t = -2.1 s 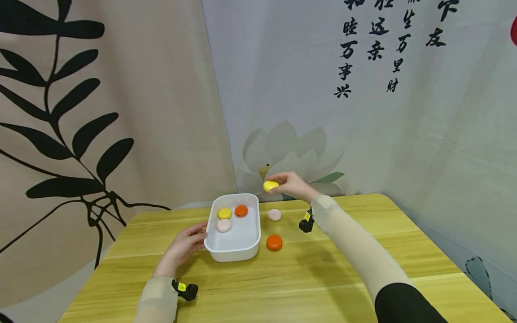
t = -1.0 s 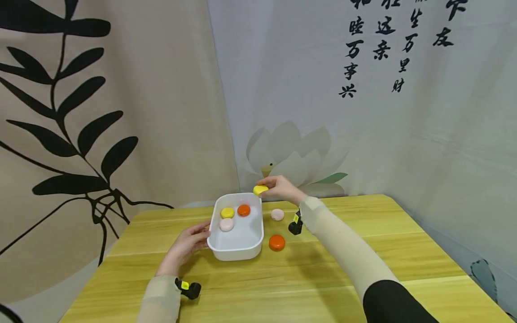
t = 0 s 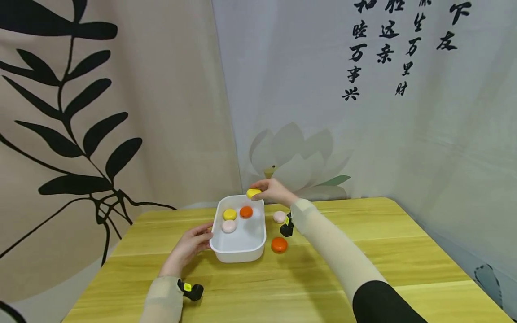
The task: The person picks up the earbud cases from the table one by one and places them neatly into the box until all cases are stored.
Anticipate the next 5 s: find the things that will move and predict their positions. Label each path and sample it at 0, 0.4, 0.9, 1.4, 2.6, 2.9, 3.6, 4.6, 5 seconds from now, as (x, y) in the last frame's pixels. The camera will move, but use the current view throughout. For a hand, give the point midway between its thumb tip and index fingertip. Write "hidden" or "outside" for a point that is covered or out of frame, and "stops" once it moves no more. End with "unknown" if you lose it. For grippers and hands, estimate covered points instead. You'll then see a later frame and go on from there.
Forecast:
yellow earbud case: (254, 193) (251, 193) (247, 193) (243, 196) (238, 200) (237, 202) hidden (236, 213) (243, 223)
right hand: (246, 193) (243, 193) (240, 194) (235, 196) (232, 200) (230, 203) unknown

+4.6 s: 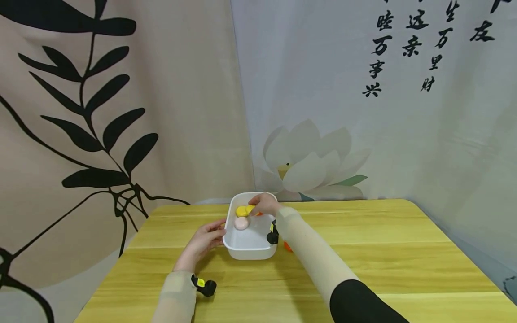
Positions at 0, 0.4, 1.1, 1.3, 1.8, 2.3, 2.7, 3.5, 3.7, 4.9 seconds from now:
yellow earbud case: (249, 210) (256, 221) stops
right hand: (244, 209) (245, 210) (253, 193) (264, 189) (287, 193) (289, 204) (287, 208) stops

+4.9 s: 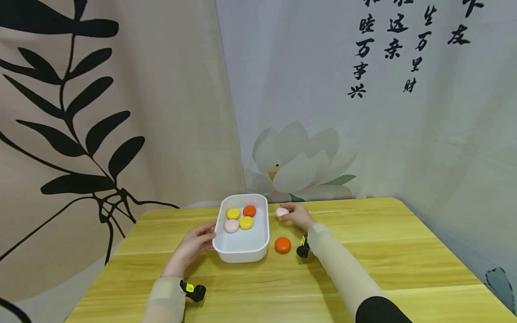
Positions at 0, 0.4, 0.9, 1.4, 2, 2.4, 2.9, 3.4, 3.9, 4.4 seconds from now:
pale pink earbud case: (282, 212) (283, 209) (286, 202) (286, 198) (283, 195) (281, 194) (274, 193) (265, 193) (256, 196) (249, 198)
right hand: (275, 211) (276, 208) (279, 202) (278, 198) (277, 194) (274, 194) (267, 192) (258, 195) (249, 197) (243, 200)

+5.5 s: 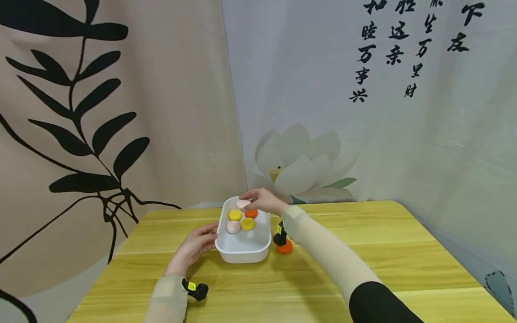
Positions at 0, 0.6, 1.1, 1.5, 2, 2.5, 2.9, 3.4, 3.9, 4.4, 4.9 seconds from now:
pale pink earbud case: (243, 205) (237, 208) (235, 211) (235, 210) (233, 216) (233, 218) (233, 220) (235, 233) (237, 246) stops
right hand: (236, 205) (229, 209) (228, 211) (228, 211) (226, 216) (225, 218) (225, 220) (224, 223) (225, 223) (230, 214) (251, 198)

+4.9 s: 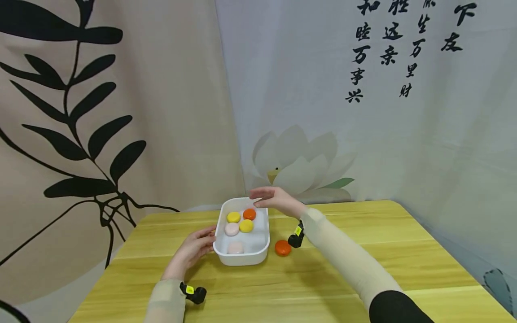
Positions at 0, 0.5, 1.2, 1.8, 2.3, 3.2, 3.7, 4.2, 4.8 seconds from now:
right hand: (248, 200) (273, 209) (275, 232) (274, 242) stops

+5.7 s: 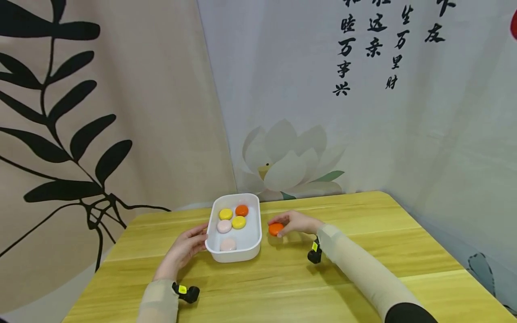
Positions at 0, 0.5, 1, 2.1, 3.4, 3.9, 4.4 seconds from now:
orange earbud case: (276, 230) (276, 223) (277, 218) (277, 209) (277, 200) (275, 198) (271, 196)
right hand: (268, 229) (268, 224) (269, 219) (269, 210) (268, 201) (266, 198) (263, 197)

